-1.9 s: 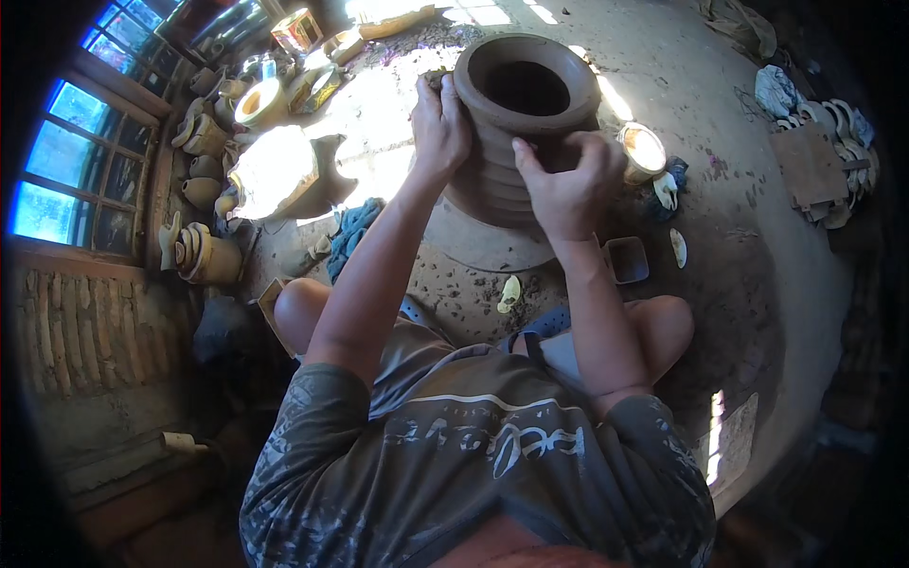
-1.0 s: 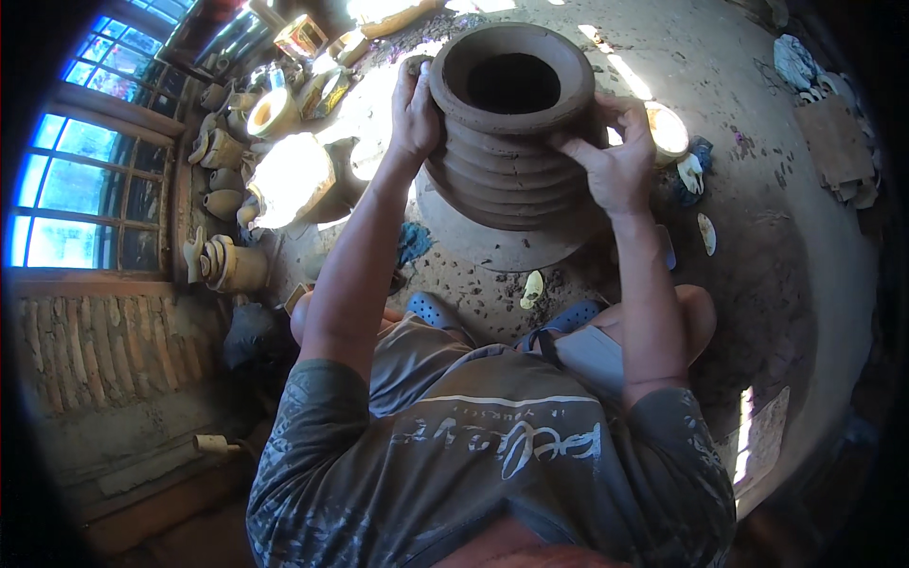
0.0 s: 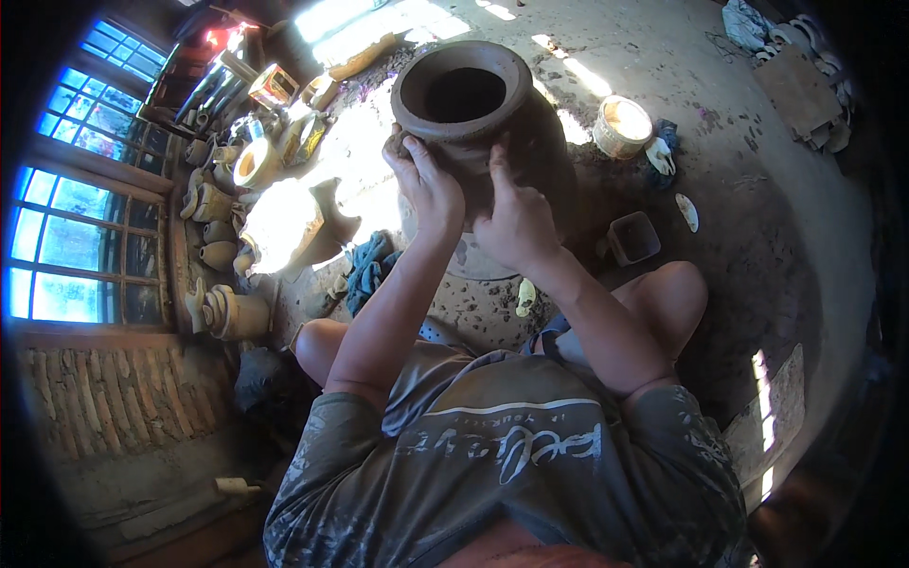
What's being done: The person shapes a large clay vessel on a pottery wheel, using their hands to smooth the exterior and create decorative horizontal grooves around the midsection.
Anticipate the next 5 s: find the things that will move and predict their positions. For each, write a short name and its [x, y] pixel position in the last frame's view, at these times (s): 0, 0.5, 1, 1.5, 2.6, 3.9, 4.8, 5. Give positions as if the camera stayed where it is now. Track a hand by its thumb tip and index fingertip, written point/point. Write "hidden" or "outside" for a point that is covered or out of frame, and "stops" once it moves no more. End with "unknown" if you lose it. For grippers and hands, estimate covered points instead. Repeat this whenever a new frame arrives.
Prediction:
large ribbed clay vessel: [480, 131] [483, 137] [462, 147] [462, 147] [462, 147] [462, 147] [480, 139] [477, 140]
round pottery wheel: [476, 253] [461, 251] [399, 258] [399, 258] [399, 258] [399, 258] [451, 258] [456, 252]
small lump of clay: [399, 146] [391, 152] [479, 260] [484, 259] [505, 269] [501, 273] [396, 107] [391, 104]
left hand: [406, 137]/[401, 128] [397, 149]/[405, 136] [477, 249]/[481, 264] [471, 243]/[499, 260] [506, 264]/[522, 285] [506, 266]/[515, 281] [436, 92]/[402, 96] [430, 99]/[395, 95]
right hand: [488, 209]/[503, 140] [476, 237]/[465, 184] [483, 263]/[482, 254] [489, 263]/[485, 256] [506, 291]/[501, 265] [516, 281]/[507, 265] [505, 170]/[512, 165] [492, 170]/[507, 170]

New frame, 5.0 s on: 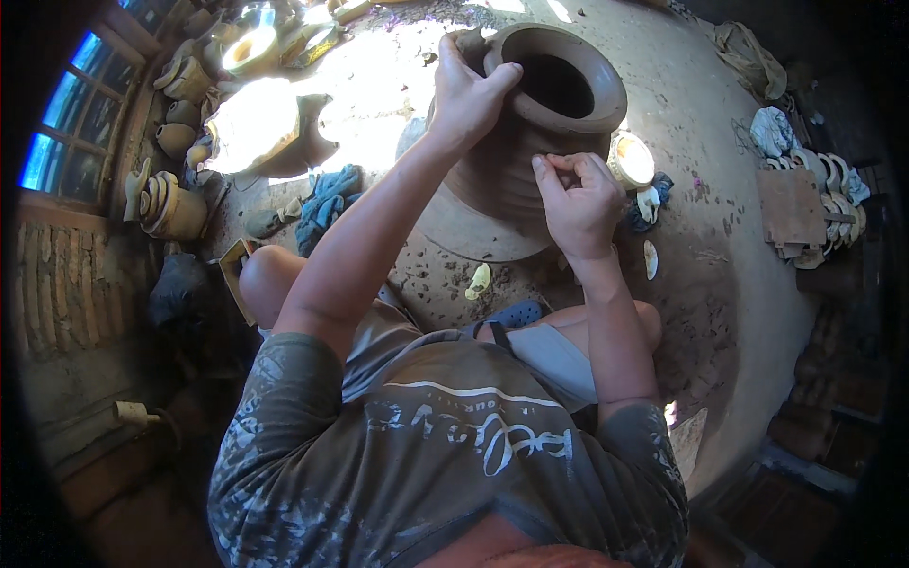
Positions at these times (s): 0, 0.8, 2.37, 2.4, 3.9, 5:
round pottery wheel: [486, 227] [508, 228] [476, 224] stops
small lump of clay: [469, 47] [446, 57] [458, 168] [469, 188] [499, 240] [458, 77]
left hand: [514, 64]/[475, 41] [489, 73]/[457, 46] [476, 168]/[470, 158] [481, 189]/[480, 189] [513, 247]/[507, 255] [516, 145]/[463, 60]
right hand: [540, 161]/[553, 167] [618, 143]/[620, 136] [502, 213]/[513, 175] [501, 217]/[512, 181] [515, 265]/[516, 241] [524, 174]/[542, 189]

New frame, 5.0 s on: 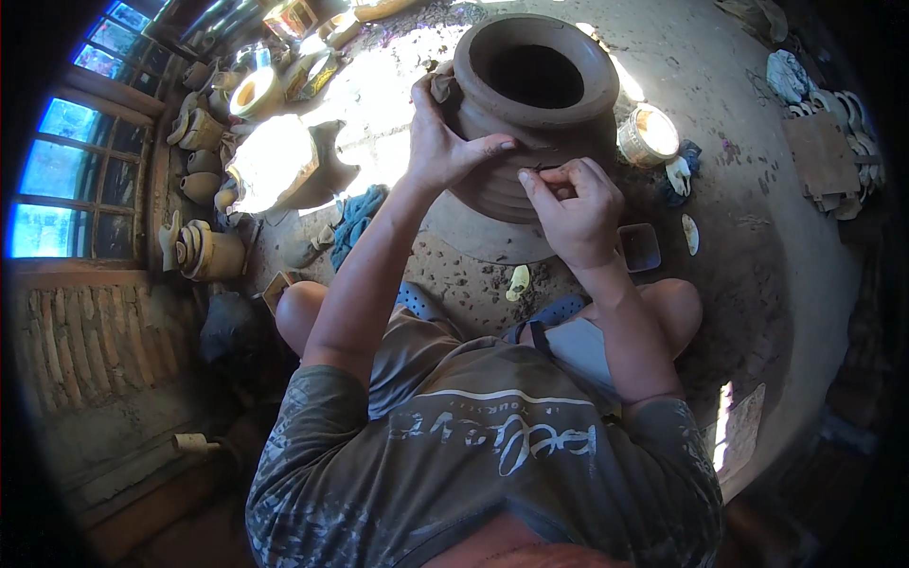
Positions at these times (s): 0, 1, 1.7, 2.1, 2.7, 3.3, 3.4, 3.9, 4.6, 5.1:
large ribbed clay vessel: [531, 116] [514, 112] [523, 113] [518, 117] [518, 117] [518, 117] [518, 117] [518, 117] [519, 119] [526, 117]
round pottery wheel: [494, 234] [516, 238] [513, 237] [497, 238] [497, 238] [497, 238] [497, 238] [497, 238] [497, 238] [504, 243]
small lump of clay: [443, 88] [454, 118] [450, 129] [460, 168] [509, 251] [514, 272] [508, 260] [511, 275] [430, 131] [434, 105]
left hand: [516, 145]/[445, 69] [532, 137]/[444, 90] [462, 134]/[440, 101] [460, 177]/[467, 146] [511, 236]/[514, 261] [525, 267]/[529, 282] [520, 257]/[523, 269] [514, 242]/[516, 285] [482, 151]/[420, 102] [492, 163]/[436, 83]
right hand: [530, 174]/[551, 186] [584, 184]/[590, 155] [550, 201]/[580, 153] [522, 224]/[541, 170] [517, 274]/[518, 255] [516, 285]/[521, 266] [519, 284]/[521, 265] [529, 283]/[531, 264] [566, 229]/[568, 215] [555, 206]/[560, 195]

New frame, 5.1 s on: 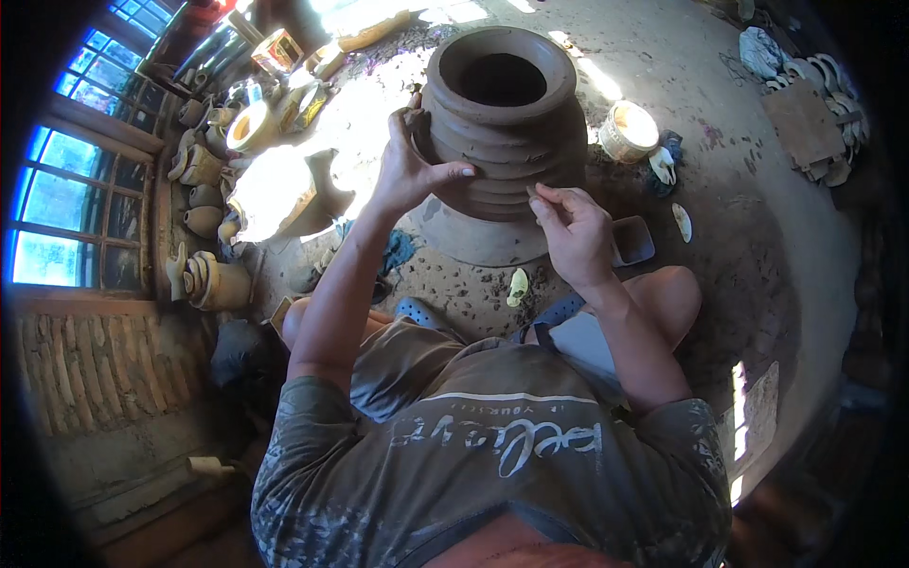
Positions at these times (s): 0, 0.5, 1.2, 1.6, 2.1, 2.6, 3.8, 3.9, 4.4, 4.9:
small lump of clay: [416, 121] [412, 122] [411, 133] [421, 153] [440, 166] [438, 169] [412, 170] [421, 134] [420, 129] [411, 119]
left hand: [474, 169]/[416, 101] [473, 171]/[417, 99] [471, 187]/[411, 114] [490, 192]/[407, 127] [506, 191]/[411, 137] [491, 194]/[410, 140] [435, 173]/[421, 161] [477, 165]/[421, 119] [486, 169]/[413, 103] [471, 171]/[415, 100]
right hand: [536, 201]/[540, 191] [515, 190]/[530, 193] [600, 143]/[594, 135] [569, 185]/[569, 167] [518, 226]/[546, 171] [535, 212]/[550, 169] [549, 225]/[552, 214] [549, 213]/[552, 203] [530, 201]/[538, 194] [511, 205]/[531, 208]

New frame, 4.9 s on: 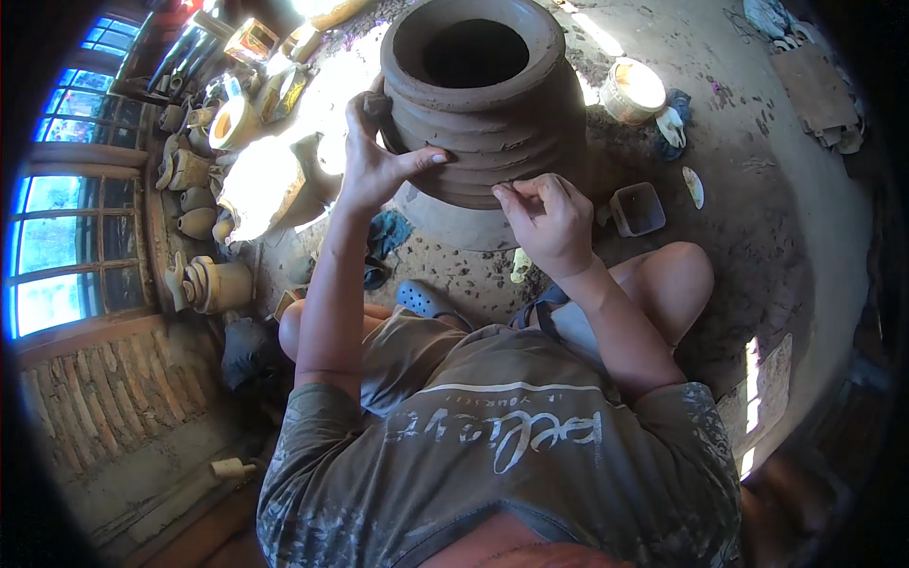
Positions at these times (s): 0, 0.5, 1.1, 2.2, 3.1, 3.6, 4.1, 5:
small lump of clay: [376, 106] [371, 106] [392, 136] [387, 165] hidden hidden hidden hidden
left hand: [450, 157]/[381, 84] [443, 161]/[377, 86] [484, 155]/[384, 109] [411, 167]/[403, 154] [436, 223]/[431, 212] [474, 241]/[464, 232] [472, 244]/[463, 236] [440, 238]/[437, 225]
right hand: [500, 191]/[522, 193] [568, 157]/[587, 160] [534, 206]/[558, 150] [485, 230]/[482, 212] [542, 226]/[541, 217] [506, 204]/[513, 201] [493, 187]/[512, 195] [570, 168]/[575, 148]

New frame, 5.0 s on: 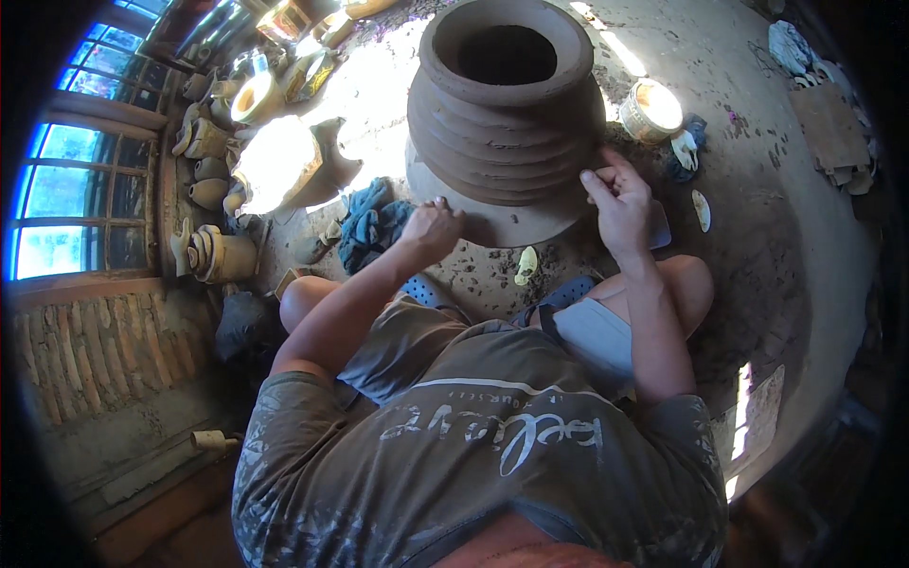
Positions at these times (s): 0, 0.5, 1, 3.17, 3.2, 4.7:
left hand: [451, 232]/[450, 219] [543, 278]/[544, 265] [539, 264]/[529, 259] [437, 215]/[433, 204] [435, 216]/[432, 203] [513, 246]/[516, 258]
right hand: [588, 174]/[593, 156] [556, 202]/[580, 157] [545, 228]/[549, 222] [576, 160]/[597, 162] [587, 156]/[605, 158] [518, 264]/[512, 246]

